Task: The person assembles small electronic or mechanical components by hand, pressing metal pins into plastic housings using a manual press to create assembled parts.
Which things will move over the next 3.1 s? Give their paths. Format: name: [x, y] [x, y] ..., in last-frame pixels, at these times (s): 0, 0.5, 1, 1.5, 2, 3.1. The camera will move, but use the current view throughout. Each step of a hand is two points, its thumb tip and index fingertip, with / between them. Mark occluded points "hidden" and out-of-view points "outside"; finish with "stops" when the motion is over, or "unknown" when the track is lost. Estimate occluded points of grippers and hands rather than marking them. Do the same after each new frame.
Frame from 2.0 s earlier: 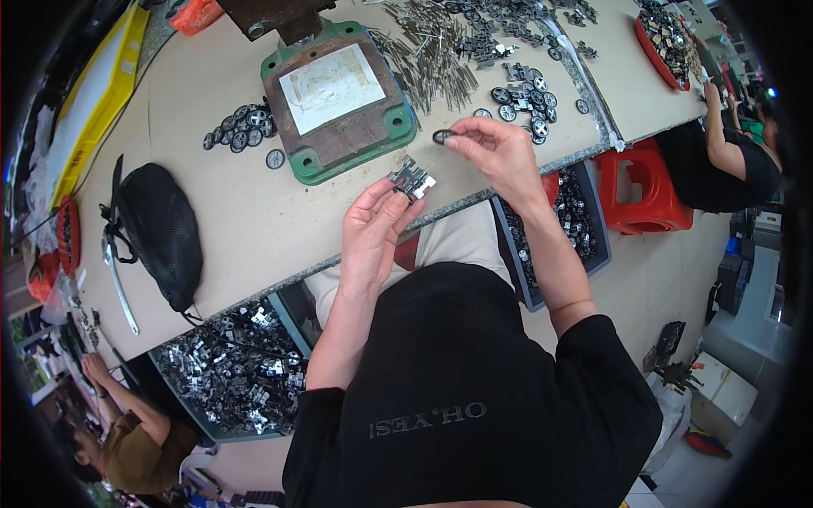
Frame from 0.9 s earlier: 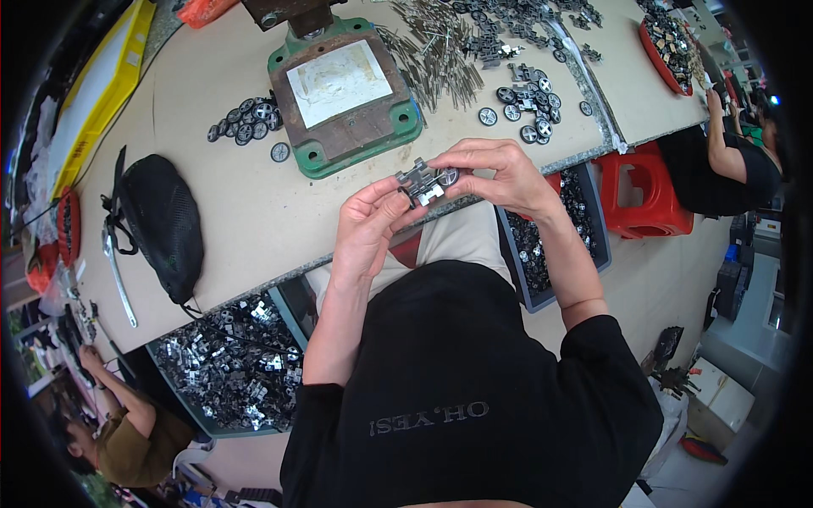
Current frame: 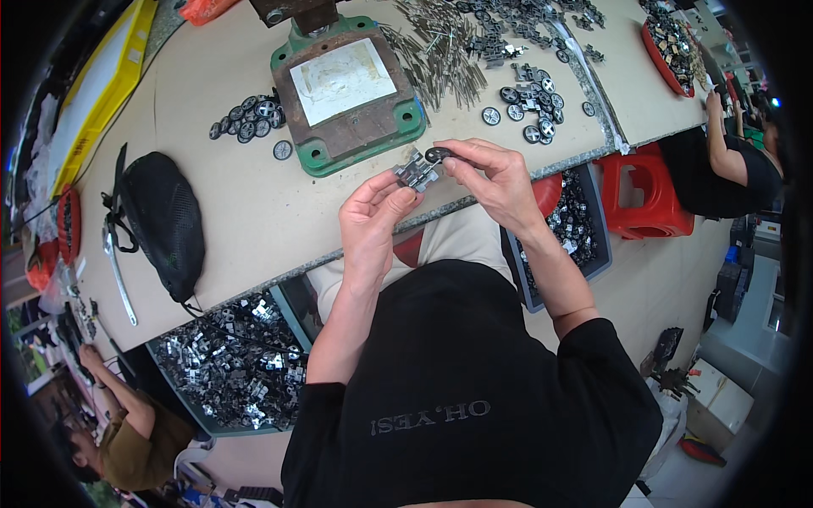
metal toy car chassis: [417, 171] [413, 173] [414, 171] [408, 166] [372, 127] [322, 75]
small black and silver wheel: [437, 154] [438, 156] [434, 150] [423, 144] [379, 115] [331, 58]
left hand: [408, 190]/[403, 170] [404, 191]/[397, 169] [400, 186]/[404, 172] [390, 180]/[394, 168] [383, 140]/[378, 121] [346, 71]/[333, 58]
right hand: [450, 167]/[437, 144] [449, 171]/[445, 149] [447, 163]/[439, 144] [434, 161]/[428, 139] [429, 141]/[421, 123] outside

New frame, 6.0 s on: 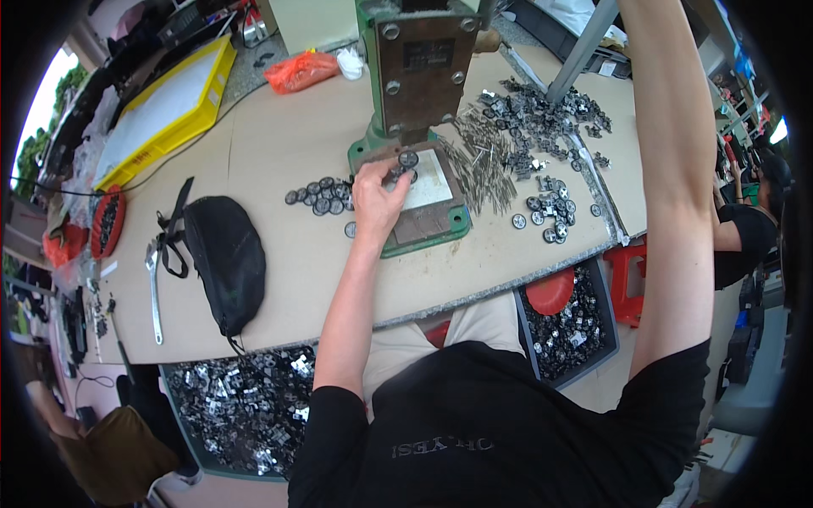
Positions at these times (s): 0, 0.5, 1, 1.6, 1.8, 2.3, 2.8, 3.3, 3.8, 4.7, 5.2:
metal toy car chassis: [399, 171] [403, 174] [390, 199] hidden hidden hidden hidden hidden hidden hidden hidden
small black and silver wheel: [351, 230] [351, 230] [351, 230] [351, 230] [351, 230] [341, 232] [418, 277] [423, 269] [431, 269] stops
thin metal axle pin: hidden hidden hidden hidden hidden hidden hidden [495, 208] [472, 220] [441, 265] [441, 269]
left hand: [409, 176]/[395, 162] [414, 178]/[397, 164] [387, 207]/[377, 181] [221, 388]/[197, 381] [235, 332]/[211, 329] [350, 233]/[342, 222] [423, 271]/[426, 262] [426, 267]/[431, 250] [430, 267]/[434, 249] [434, 274]/[440, 254] [435, 271]/[441, 253]

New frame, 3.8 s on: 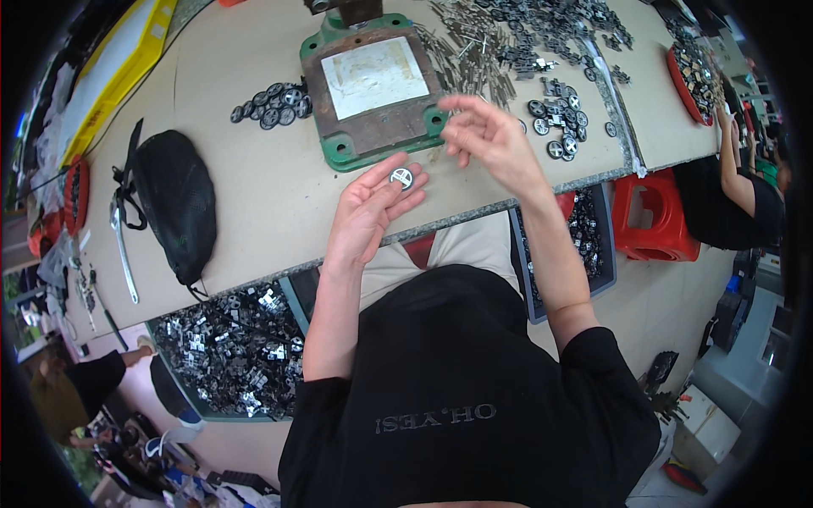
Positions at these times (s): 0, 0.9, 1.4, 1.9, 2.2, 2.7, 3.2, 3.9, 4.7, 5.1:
small black and silver wheel: [401, 179] [404, 183] [407, 182] [413, 182] [418, 183] stops
thin metal axle pin: [447, 119] [410, 176] [411, 180] [416, 179] [422, 180] [437, 176] [436, 178] [441, 179] [449, 173] [446, 174]
metal toy car chassis: [556, 110] [556, 110] [556, 110] [555, 107] [472, 150] [459, 165] [453, 172] [461, 174] [478, 159] [477, 160]
left hand: [396, 179]/[403, 156] [402, 188]/[410, 161] [403, 183]/[411, 160] [408, 180]/[415, 160] [415, 178]/[420, 163] [420, 179]/[421, 161] [419, 179]/[421, 162] [424, 179]/[423, 160] [425, 185]/[425, 159] [425, 186]/[423, 162]
right hand: [452, 126]/[444, 112] [420, 175]/[418, 167] [492, 135]/[494, 120] [543, 116]/[560, 101] [473, 166]/[477, 132] [464, 177]/[461, 142] [455, 185]/[448, 150] [463, 183]/[464, 156] [478, 171]/[470, 161] [473, 173]/[465, 164]

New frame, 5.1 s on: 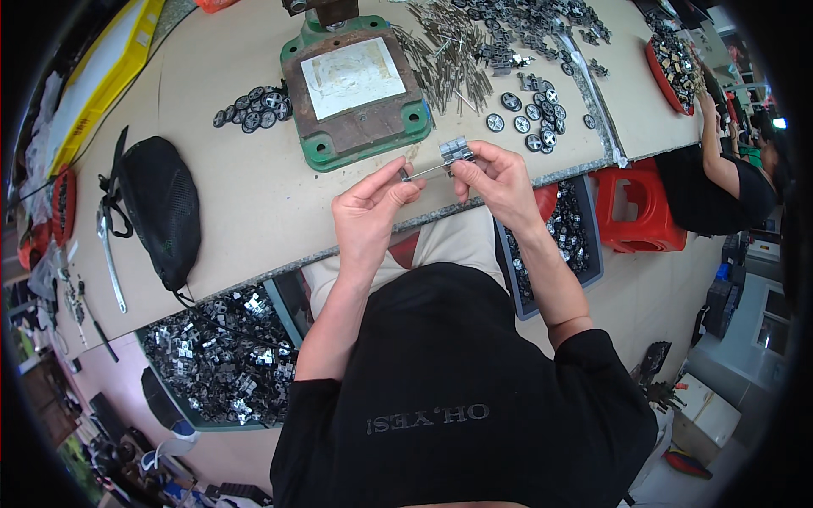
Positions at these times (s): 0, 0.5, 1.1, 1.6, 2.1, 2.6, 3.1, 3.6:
metal toy car chassis: [456, 154] [450, 160] [435, 171] [429, 173] [424, 168] [420, 169] [420, 174] [359, 86]
small black and silver wheel: [494, 123] [494, 123] [494, 123] [495, 122] [443, 150] [443, 156] [439, 159] [365, 80]
left hand: [406, 182]/[404, 159] [412, 188]/[405, 162] [412, 183]/[414, 163] [403, 181]/[411, 162] [405, 183]/[409, 164] [405, 184]/[405, 165] [399, 184]/[407, 170] [362, 101]/[357, 88]
right hand: [453, 167]/[445, 159] [449, 172]/[442, 163] [440, 177]/[437, 165] [503, 120]/[503, 111] [456, 159]/[450, 146] [452, 168]/[453, 153] [442, 180]/[435, 152] [429, 138]/[426, 119]

